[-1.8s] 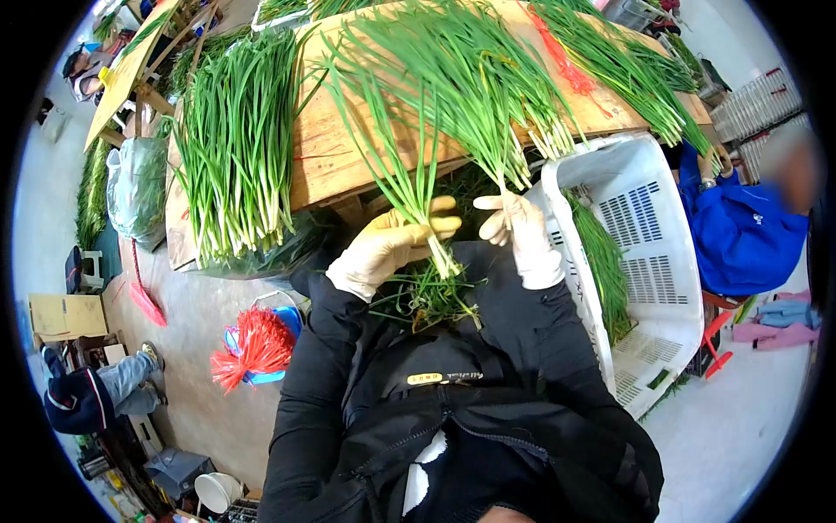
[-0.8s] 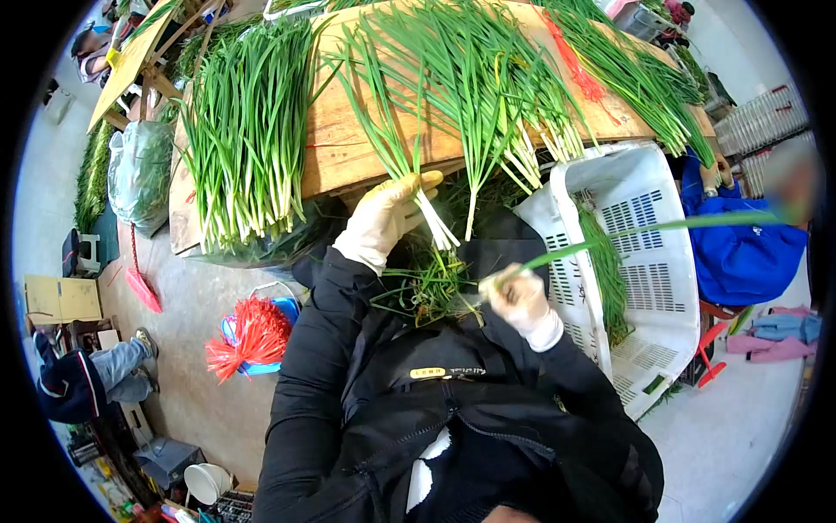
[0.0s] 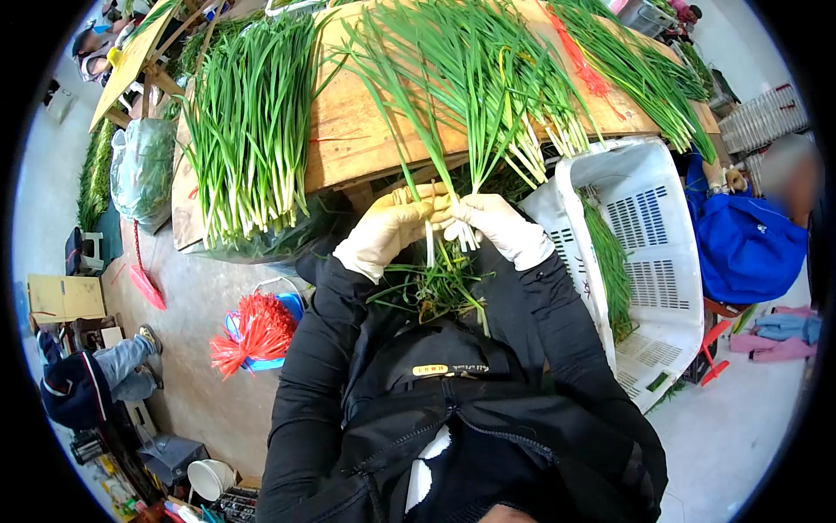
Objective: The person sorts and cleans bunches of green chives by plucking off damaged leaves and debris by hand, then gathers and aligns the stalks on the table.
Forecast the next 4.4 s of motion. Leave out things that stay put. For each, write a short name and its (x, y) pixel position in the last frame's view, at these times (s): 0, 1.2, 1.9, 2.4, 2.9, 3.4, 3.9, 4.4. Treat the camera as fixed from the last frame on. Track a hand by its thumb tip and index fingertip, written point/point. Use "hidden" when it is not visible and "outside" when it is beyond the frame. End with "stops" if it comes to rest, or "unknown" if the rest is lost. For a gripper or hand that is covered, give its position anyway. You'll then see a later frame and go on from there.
small bunch of green chives: (438, 160) (453, 154) (402, 120) (426, 108) (408, 124) (411, 130) (423, 153) (414, 147)
yellowed chive leaf: hidden hidden (521, 79) (521, 79) (521, 79) (521, 79) (501, 119) (460, 226)
left hand: (428, 204)/(441, 190) (448, 187)/(459, 183) (419, 133)/(432, 127) (439, 129)/(464, 128) (430, 157)/(456, 160) (440, 164)/(459, 170) (444, 192)/(455, 185) (440, 180)/(443, 167)
right hand: (453, 209)/(443, 223) (464, 208)/(455, 215) (414, 320)/(404, 300) (508, 234)/(503, 229) (514, 109)/(508, 105) (523, 164)/(533, 162) (457, 208)/(467, 218) (498, 220)/(509, 210)

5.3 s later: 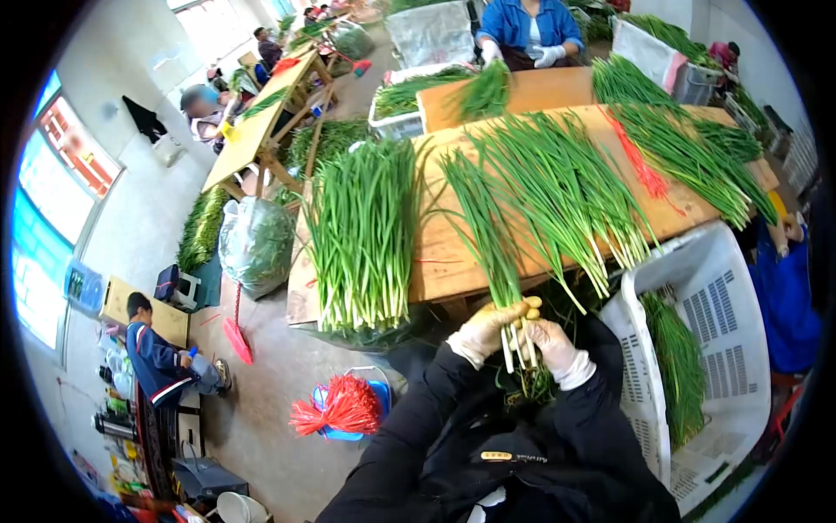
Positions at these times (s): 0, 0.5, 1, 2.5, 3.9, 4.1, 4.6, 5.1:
small bunch of green chives: (498, 261) (486, 265) (496, 273) (505, 280) (493, 276) (491, 274) (501, 275) (511, 273)
right hand: (528, 323)/(516, 340) (558, 397)/(562, 401) (523, 324)/(528, 324) (522, 330)/(522, 333) (535, 305)/(541, 312) (538, 297)/(545, 299) (531, 322)/(541, 325) (592, 290)/(608, 297)

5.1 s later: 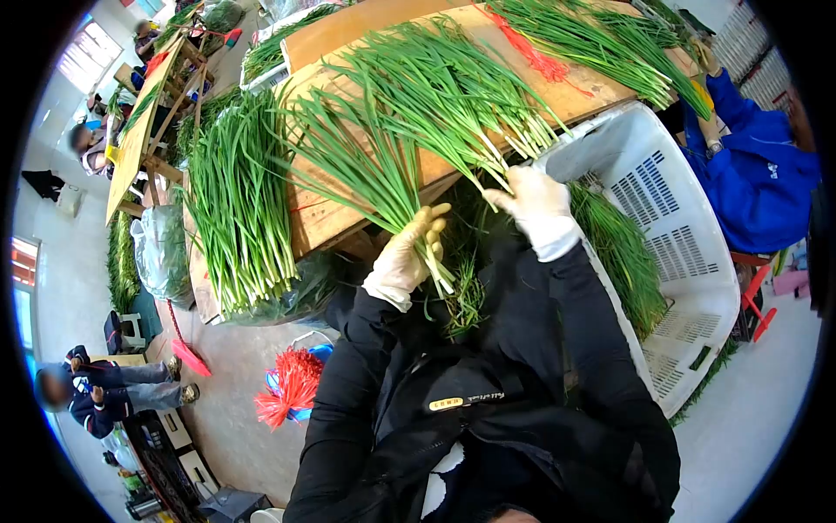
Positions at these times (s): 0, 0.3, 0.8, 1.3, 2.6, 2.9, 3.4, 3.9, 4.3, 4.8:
small bunch of green chives: (391, 194) (388, 192) (378, 200) (363, 177) (339, 190) (364, 192) (369, 198) (342, 190) (369, 195) (362, 200)
few green chive stalks: (444, 137) (418, 153) hidden hidden hidden hidden hidden hidden hidden hidden
left hand: (417, 212)/(444, 208) (424, 212)/(440, 205) (419, 227)/(438, 221) (381, 195)/(402, 187) (378, 205)/(385, 194) (400, 209)/(408, 199) (406, 220)/(414, 205) (379, 206)/(389, 191) (407, 212)/(417, 204) (399, 218)/(410, 210)
right hand: (493, 190)/(516, 194) (465, 215)/(480, 212) (512, 181)/(523, 180) (496, 136)/(505, 133) (462, 311)/(472, 305) (425, 255)/(438, 246) (417, 233)/(419, 239) (456, 266)/(455, 257) (417, 253)/(431, 251) (469, 294)/(460, 247)

